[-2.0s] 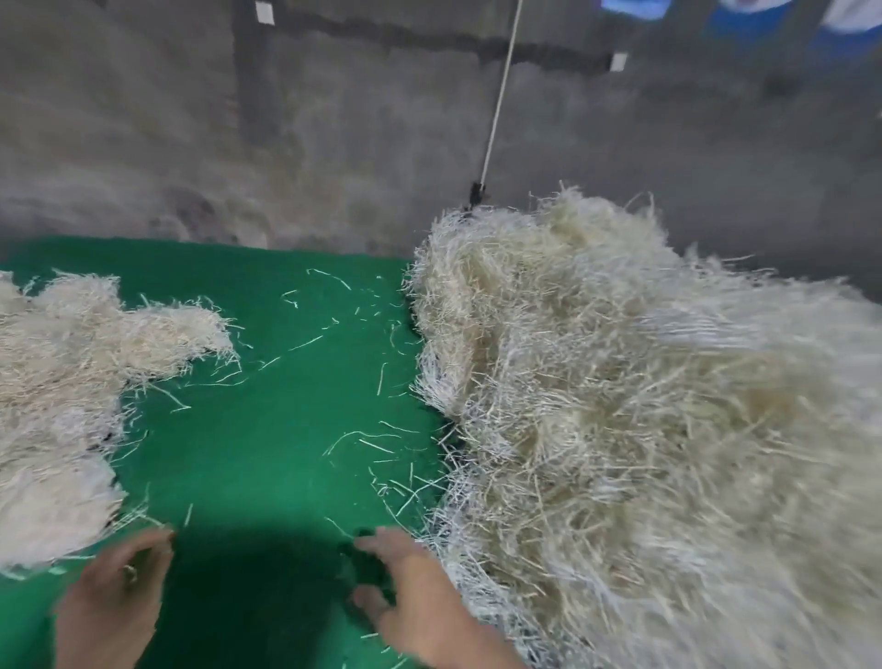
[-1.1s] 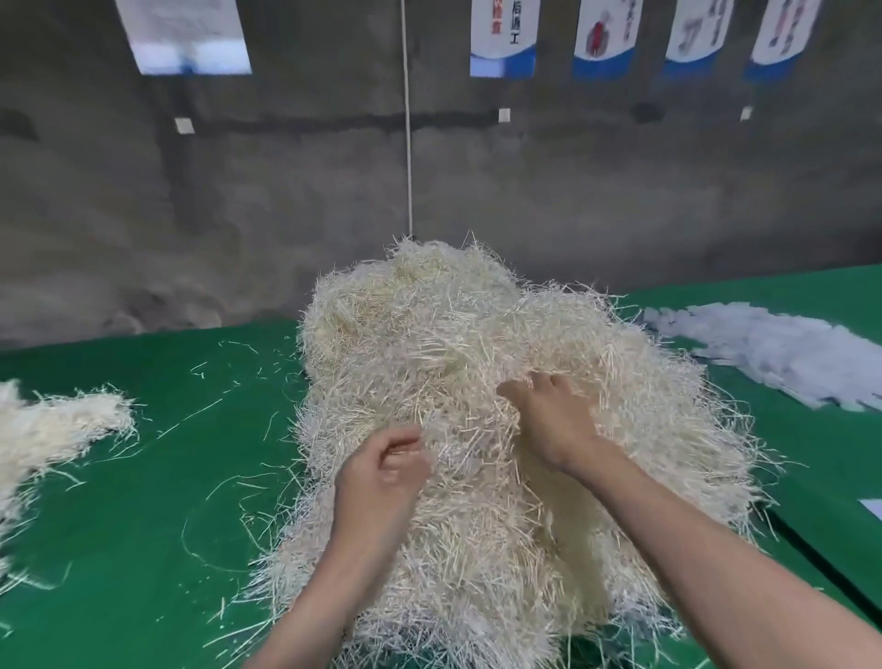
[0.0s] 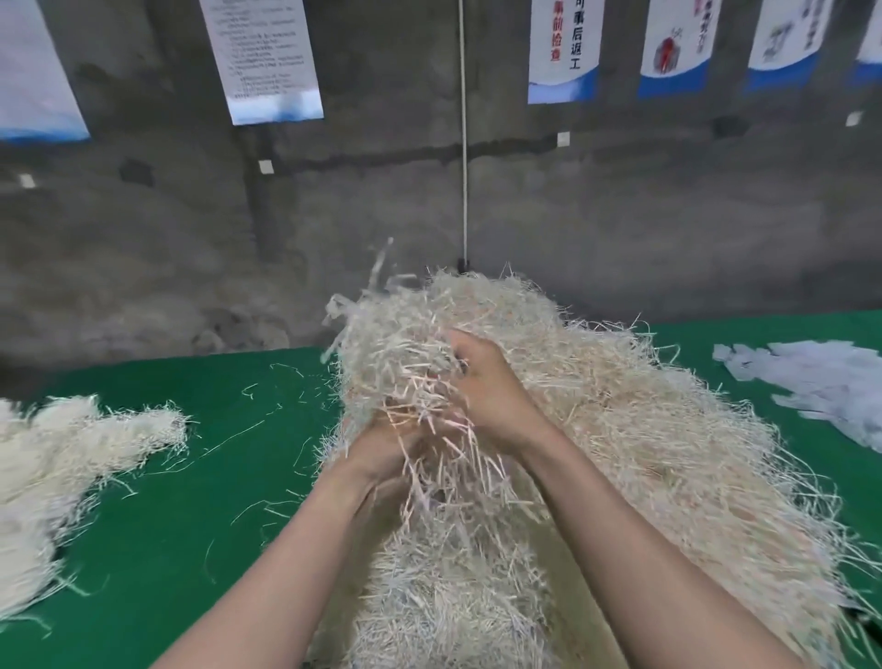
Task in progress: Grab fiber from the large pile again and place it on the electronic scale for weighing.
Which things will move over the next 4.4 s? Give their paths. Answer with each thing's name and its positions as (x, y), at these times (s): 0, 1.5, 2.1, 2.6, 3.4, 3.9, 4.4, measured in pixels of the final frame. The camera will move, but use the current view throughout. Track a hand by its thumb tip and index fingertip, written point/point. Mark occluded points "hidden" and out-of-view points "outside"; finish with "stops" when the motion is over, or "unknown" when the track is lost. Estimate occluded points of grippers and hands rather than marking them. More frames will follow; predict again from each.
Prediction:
ball of pale straw fiber: (407, 372) (414, 410) (382, 397) (350, 388) (348, 415) (356, 357) (263, 371)
left hand: (448, 423)/(457, 422) (417, 457)/(414, 451) (352, 384)/(371, 387) (351, 398)/(363, 398) (297, 412)/(318, 417) (316, 391)/(323, 399) (287, 391)/(300, 383)
right hand: (429, 379)/(409, 342) (461, 449)/(465, 430) (523, 460)/(515, 380) (429, 461)/(423, 450) (576, 439)/(543, 398) (375, 439)/(414, 295) (430, 461)/(440, 420)

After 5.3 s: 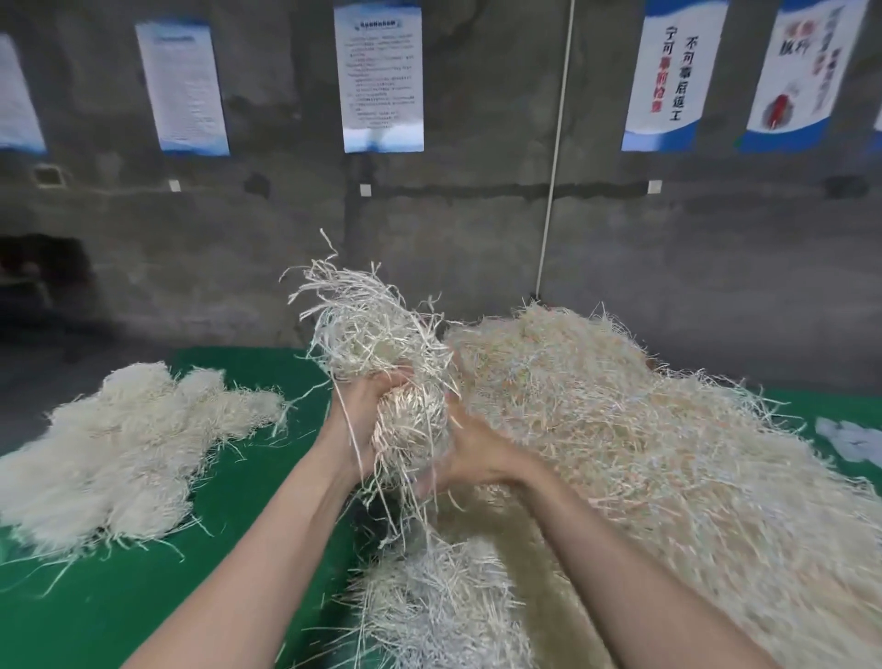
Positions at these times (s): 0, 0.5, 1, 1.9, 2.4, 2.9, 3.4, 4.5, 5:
ball of pale straw fiber: (393, 372) (435, 489) (367, 433) (390, 645) (382, 635) outside outside outside outside
left hand: (394, 377)/(410, 362) (417, 487)/(413, 464) (377, 446)/(376, 452) (341, 602)/(351, 565) (322, 595)/(409, 627) (356, 624)/(352, 612) (319, 640)/(361, 637) outside outside
right hand: (411, 498)/(425, 392) (474, 442)/(461, 454) (563, 464)/(560, 467) (389, 576)/(413, 591) (378, 628)/(376, 584) (352, 631)/(380, 587) outside/(400, 626) outside outside

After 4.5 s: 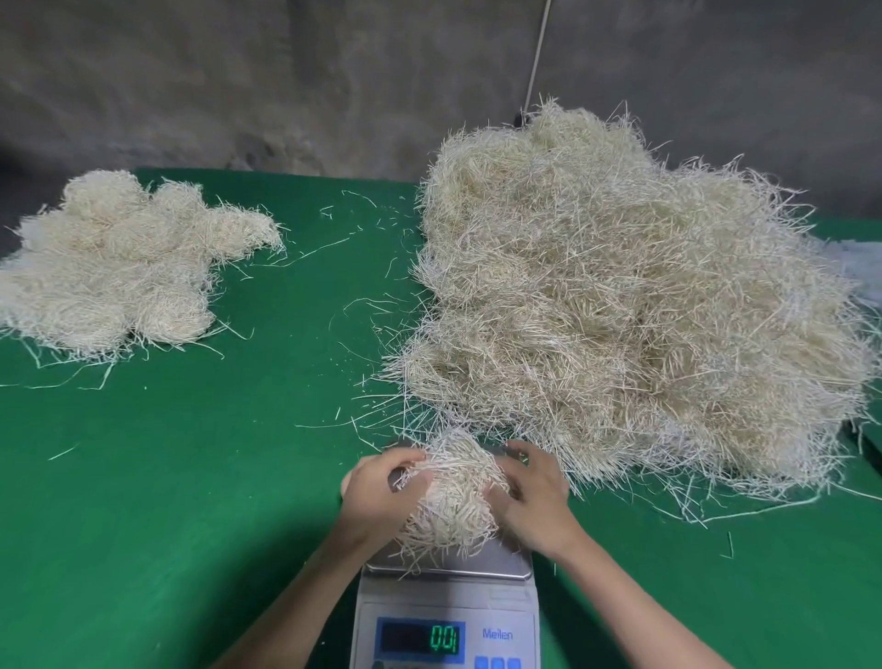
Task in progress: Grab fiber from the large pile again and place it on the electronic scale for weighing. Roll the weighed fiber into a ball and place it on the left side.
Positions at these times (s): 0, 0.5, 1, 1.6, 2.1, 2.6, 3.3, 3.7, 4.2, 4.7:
ball of pale straw fiber: (448, 497) (446, 475) stops
small tuft of pale straw fiber: hidden hidden hidden hidden hidden hidden (533, 203) (548, 232) (494, 247) (486, 233)
left hand: (430, 469)/(432, 451) (370, 424)/(382, 413) (352, 413)/(364, 403) (359, 419)/(370, 413) (373, 408)/(384, 401) (456, 324)/(467, 325) (544, 232)/(565, 227) (546, 210)/(527, 210) (491, 210)/(502, 212) (479, 200)/(490, 197)
right hand: (483, 480)/(483, 451) (505, 442)/(502, 405) (513, 431)/(508, 411) (517, 437)/(509, 421) (523, 426)/(514, 411) (590, 279)/(593, 220) (549, 205)/(524, 171) (570, 206)/(579, 155) (606, 274)/(618, 267) (486, 278)/(490, 202)

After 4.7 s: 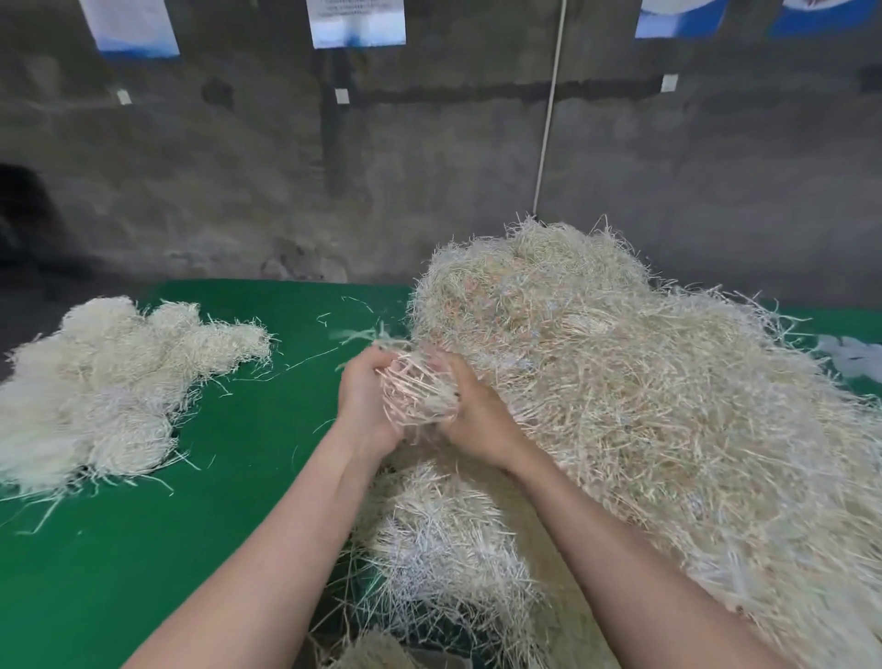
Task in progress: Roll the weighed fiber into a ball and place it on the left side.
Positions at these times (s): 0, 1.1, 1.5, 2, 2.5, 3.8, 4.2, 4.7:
small tuft of pale straw fiber: (416, 386) (377, 417) (415, 397) (333, 382) (275, 380) (340, 481) (353, 616) outside
left hand: (404, 353)/(414, 350) (390, 423)/(368, 431) (428, 404)/(429, 409) (343, 370)/(353, 386) (285, 369)/(277, 383) (279, 460)/(344, 473) (345, 611)/(358, 544) (319, 645)/(324, 601)
right hand: (420, 435)/(427, 348) (599, 392)/(599, 353) (409, 438)/(402, 372) (550, 406)/(547, 395) (493, 424)/(468, 377) (337, 426)/(343, 439) (359, 631)/(368, 581) outside

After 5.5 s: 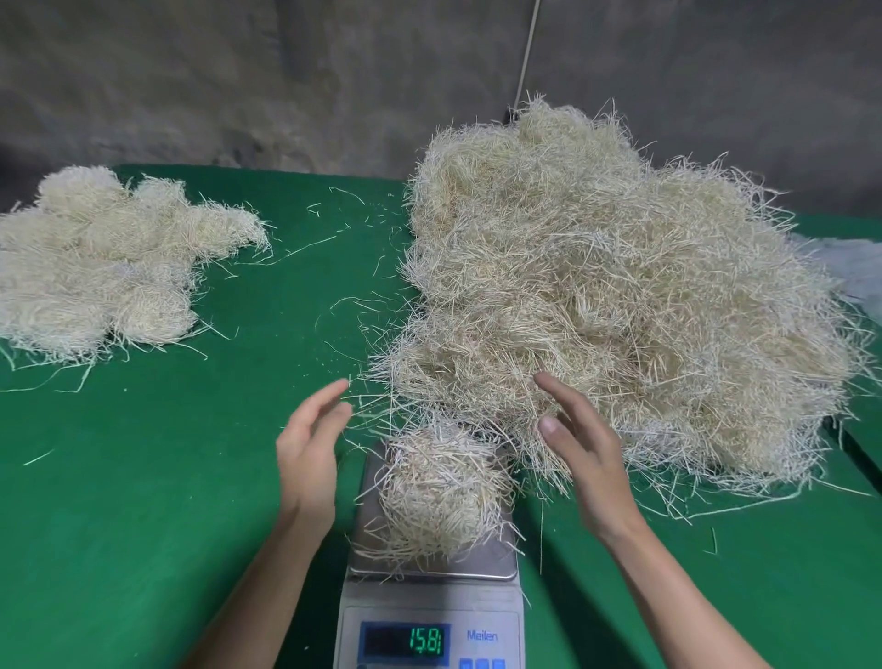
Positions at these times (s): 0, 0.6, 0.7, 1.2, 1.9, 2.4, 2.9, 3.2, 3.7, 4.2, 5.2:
ball of pale straw fiber: (441, 492) (441, 492) (441, 492) (441, 492) (428, 489) (408, 435) (408, 385) (409, 388) (450, 403) (444, 416) (445, 391)
left hand: (348, 405)/(352, 378) (319, 400)/(309, 372) (320, 400)/(312, 375) (318, 404)/(316, 381) (349, 410)/(333, 394) (383, 374)/(447, 399) (392, 324)/(425, 332) (388, 329)/(418, 344) (457, 325)/(426, 308) (434, 360)/(426, 377) (430, 330)/(454, 362)
right hand: (532, 422)/(530, 371) (523, 410)/(505, 381) (521, 408)/(504, 384) (519, 414)/(500, 388) (408, 541)/(393, 434) (408, 447)/(400, 395) (386, 370)/(398, 321) (387, 379)/(391, 332) (459, 326)/(434, 352) (442, 350)/(442, 365) (451, 327)/(458, 360)

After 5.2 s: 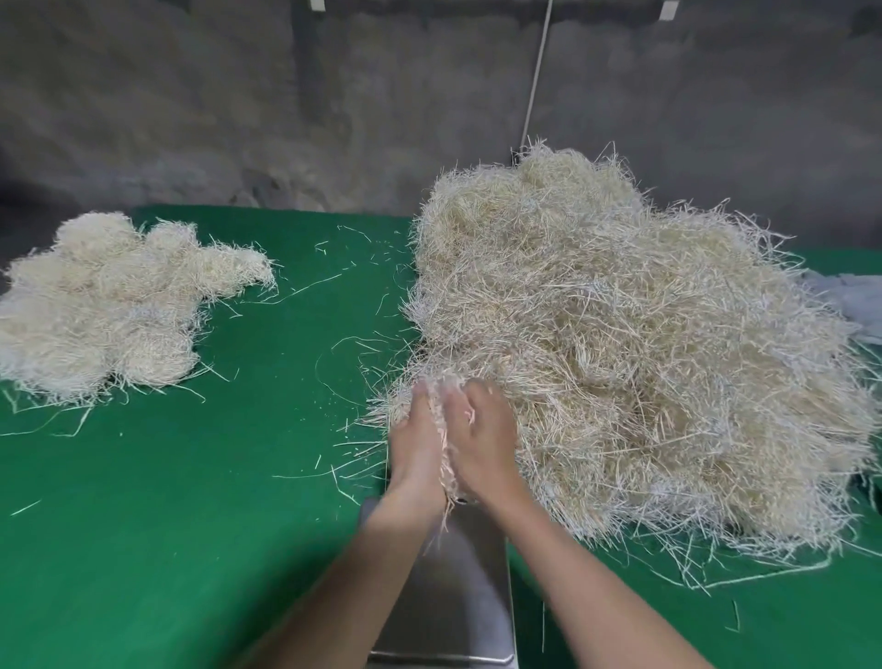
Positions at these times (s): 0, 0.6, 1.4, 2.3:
ball of pale straw fiber: (442, 441) (453, 445) (448, 443) (461, 437)
left hand: (422, 384)/(447, 419) (462, 373)/(442, 406) (444, 369)/(454, 388) (423, 387)/(441, 411)
right hand: (442, 385)/(449, 421) (479, 364)/(488, 356) (464, 392)/(456, 432) (491, 406)/(469, 423)

